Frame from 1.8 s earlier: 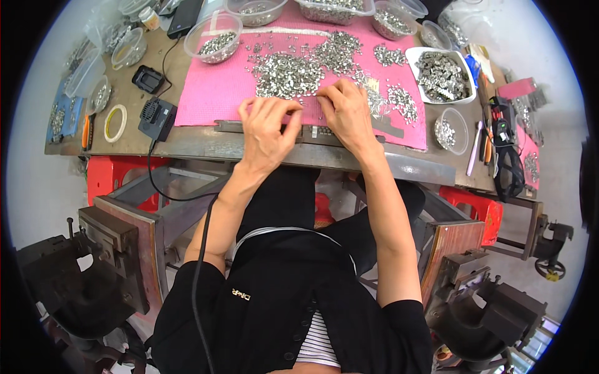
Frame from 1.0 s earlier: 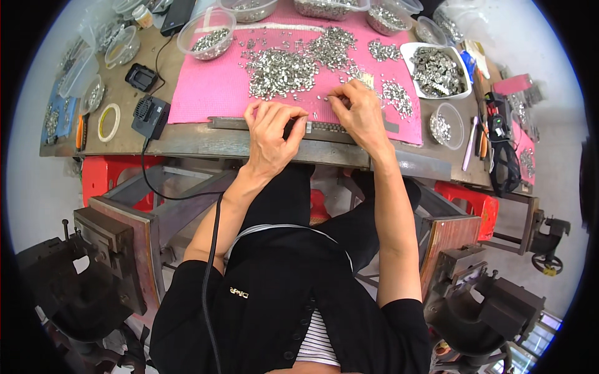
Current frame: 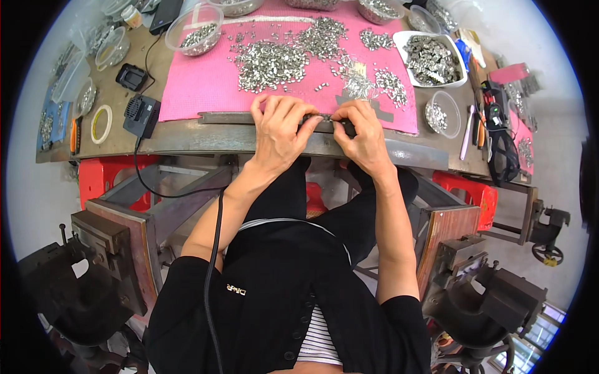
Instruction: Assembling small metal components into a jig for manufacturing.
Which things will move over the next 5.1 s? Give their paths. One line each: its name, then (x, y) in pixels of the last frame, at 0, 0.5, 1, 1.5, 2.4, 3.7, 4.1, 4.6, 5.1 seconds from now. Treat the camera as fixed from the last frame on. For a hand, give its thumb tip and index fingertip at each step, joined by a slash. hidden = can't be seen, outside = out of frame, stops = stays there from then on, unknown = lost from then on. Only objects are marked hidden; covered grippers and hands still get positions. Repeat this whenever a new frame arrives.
small shiny metal link: hidden hidden (431, 111) (389, 120) (347, 121) hidden hidden hidden hidden
right hand: (338, 124)/(338, 118) (433, 112)/(432, 105) (437, 114)/(436, 110) (396, 120)/(398, 114) (353, 127)/(356, 123) (328, 90)/(321, 76) (324, 82)/(315, 67) (334, 109)/(324, 91) (344, 101)/(340, 93)

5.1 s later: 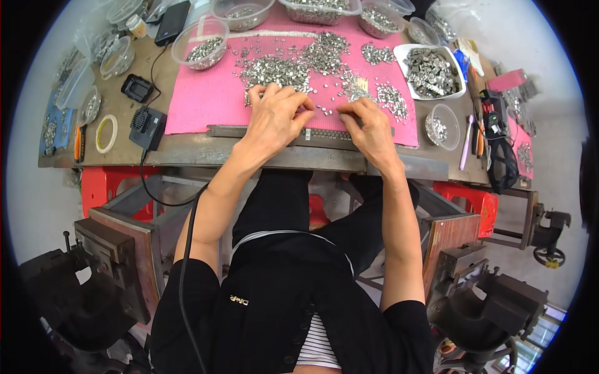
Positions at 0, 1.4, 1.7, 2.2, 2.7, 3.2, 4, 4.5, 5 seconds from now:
small silver metal piece: hidden (321, 108) (324, 129) hidden hidden hidden hidden hidden hidden
small silver metal piece: hidden hidden (319, 106) (320, 107) (325, 132) hidden hidden hidden hidden
small silver metal piece: hidden hidden hidden hidden hidden hidden hidden (335, 91) (343, 112)
left hand: (310, 114)/(307, 110) (312, 135)/(314, 127) (312, 136)/(315, 129) (314, 134)/(313, 128) (310, 124)/(310, 118) (316, 92)/(314, 86) (309, 136)/(308, 130) (306, 130)/(308, 125) (319, 133)/(321, 126)
right hand: (346, 115)/(342, 108) (328, 111)/(334, 109) (329, 127)/(331, 126) (323, 111)/(328, 107) (330, 137)/(332, 130) (334, 101)/(335, 96) (337, 134)/(337, 129) (341, 95)/(339, 88) (345, 118)/(347, 116)

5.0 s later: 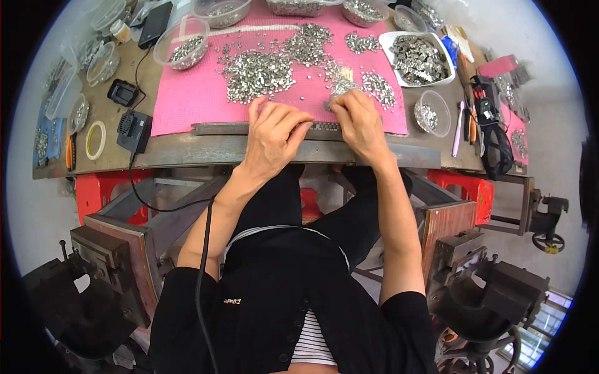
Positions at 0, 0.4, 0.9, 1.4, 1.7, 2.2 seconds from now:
small silver metal piece: (329, 103) (323, 121) hidden hidden hidden hidden
left hand: (306, 125)/(308, 118) (316, 125)/(312, 116) (313, 103)/(313, 94) (319, 88)/(317, 84) (327, 128)/(327, 121) (321, 125)/(324, 119)
right hand: (332, 109)/(334, 106) (332, 121)/(331, 117) (332, 89)/(337, 85) (342, 105)/(343, 105) (339, 124)/(340, 121) (328, 85)/(328, 79)

